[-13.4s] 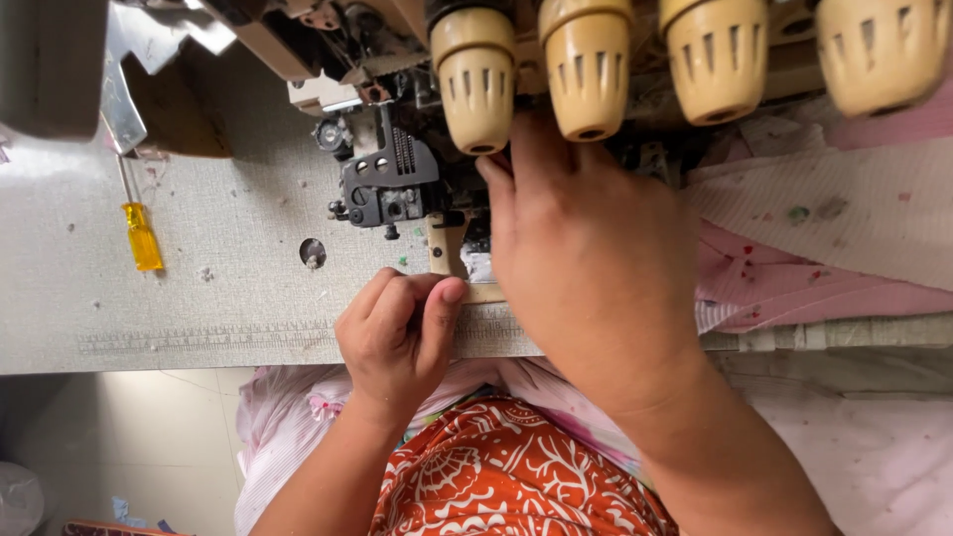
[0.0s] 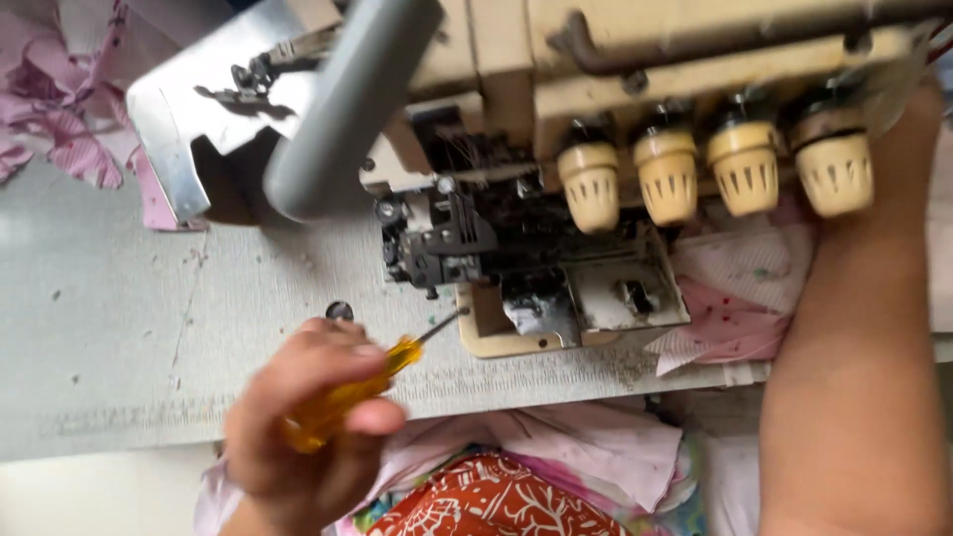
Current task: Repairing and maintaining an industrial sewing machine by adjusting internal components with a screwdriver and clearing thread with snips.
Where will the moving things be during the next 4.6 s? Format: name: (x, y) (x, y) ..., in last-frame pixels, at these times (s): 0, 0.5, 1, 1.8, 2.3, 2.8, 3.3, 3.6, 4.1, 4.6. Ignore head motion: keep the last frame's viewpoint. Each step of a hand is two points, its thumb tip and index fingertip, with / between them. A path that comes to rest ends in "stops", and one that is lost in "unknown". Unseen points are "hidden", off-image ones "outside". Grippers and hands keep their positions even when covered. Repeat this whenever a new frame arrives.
yellow-handled screwdriver: (390, 360) (538, 299) (534, 339) (488, 319) (490, 323) (451, 521) (441, 451) (456, 405) (517, 320) (492, 337)
red-handled thread snips: hidden hidden hidden (584, 282) (578, 283) (571, 453) (623, 454) (639, 421) (616, 332) (592, 316)
left hand: (392, 424)/(362, 361) (560, 342)/(564, 320) (546, 381)/(554, 361) (505, 358)/(502, 346) (509, 353)/(502, 347) outside (458, 477)/(443, 469) (475, 447)/(455, 440) (537, 351)/(532, 347) (517, 384)/(513, 364)

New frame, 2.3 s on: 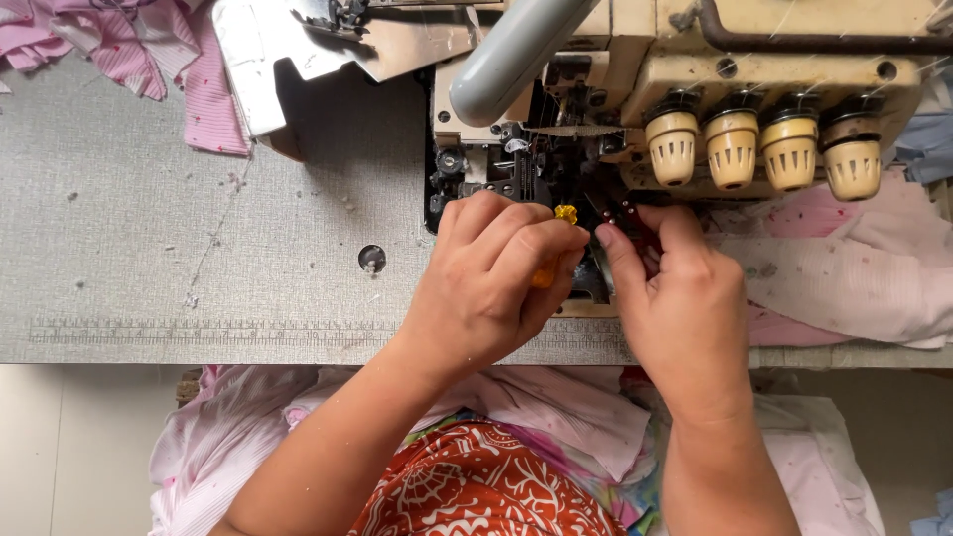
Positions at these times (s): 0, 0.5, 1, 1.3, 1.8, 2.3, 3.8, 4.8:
yellow-handled screwdriver: (564, 217) (498, 392) (486, 342) (534, 274) (583, 221) (564, 230) (547, 228) (485, 334)
red-handled thread snips: (619, 216) (587, 368) (628, 377) (659, 332) (646, 261) (626, 247) (608, 226) (652, 357)
left hand: (574, 247)/(575, 235) (493, 424)/(497, 422) (498, 366)/(487, 356) (540, 316)/(535, 298) (592, 254)/(597, 241) (576, 275)/(582, 250) (565, 271)/(560, 242) (487, 350)/(474, 354)
right hand: (607, 234)/(639, 221) (578, 400)/(607, 367) (623, 412)/(642, 377) (661, 371)/(676, 331) (632, 281)/(667, 266) (614, 259)/(650, 252) (591, 233)/(619, 234) (649, 380)/(676, 360)

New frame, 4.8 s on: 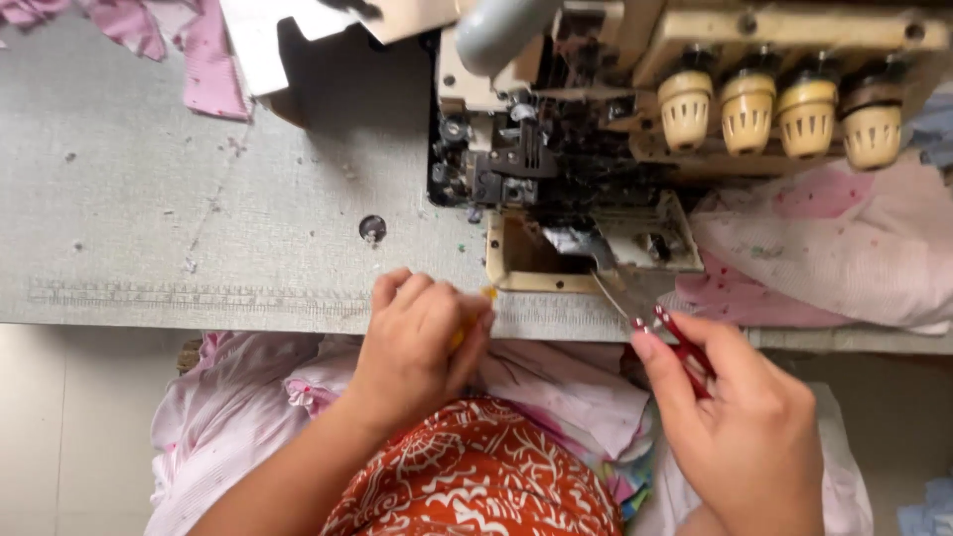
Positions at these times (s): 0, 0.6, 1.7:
yellow-handled screwdriver: (485, 298) (573, 201) (570, 189)
red-handled thread snips: (654, 325) (629, 204) (635, 195)
left hand: (487, 314)/(473, 318) (580, 229)/(578, 219) (581, 210)/(579, 200)
right hand: (650, 347)/(678, 329) (613, 218)/(649, 207) (625, 210)/(651, 200)

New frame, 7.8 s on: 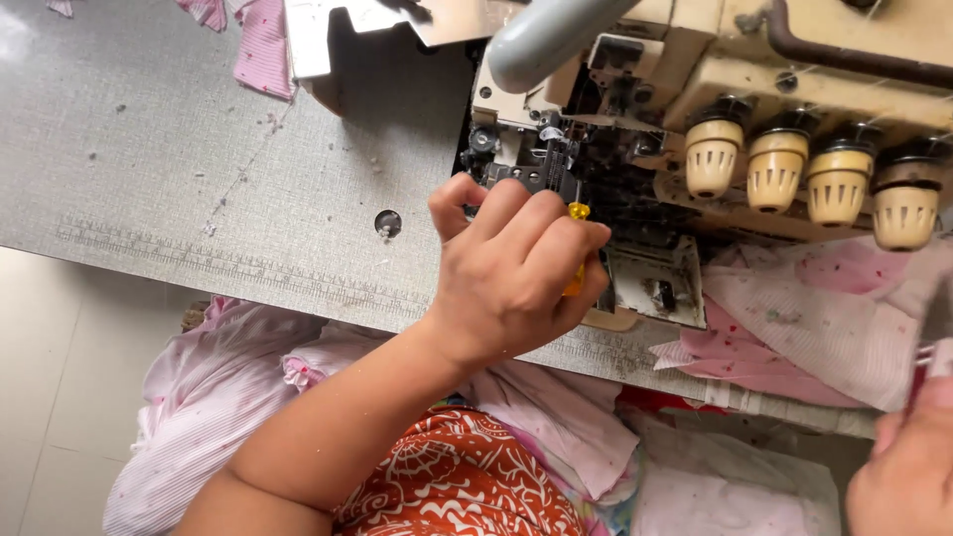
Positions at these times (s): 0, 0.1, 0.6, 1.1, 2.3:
yellow-handled screwdriver: (578, 214) (582, 201) (556, 202) (556, 199) (479, 383)
red-handled thread snips: (926, 365) (867, 377) (640, 264) (623, 212) (623, 372)
left hand: (583, 234)/(578, 249) (583, 222)/(584, 232) (564, 224)/(568, 220) (560, 219)/(563, 219) (472, 411)/(485, 403)
right hand: (928, 387)/(868, 448) (889, 395)/(872, 399) (642, 302)/(667, 247) (619, 253)/(649, 205) (620, 405)/(655, 358)

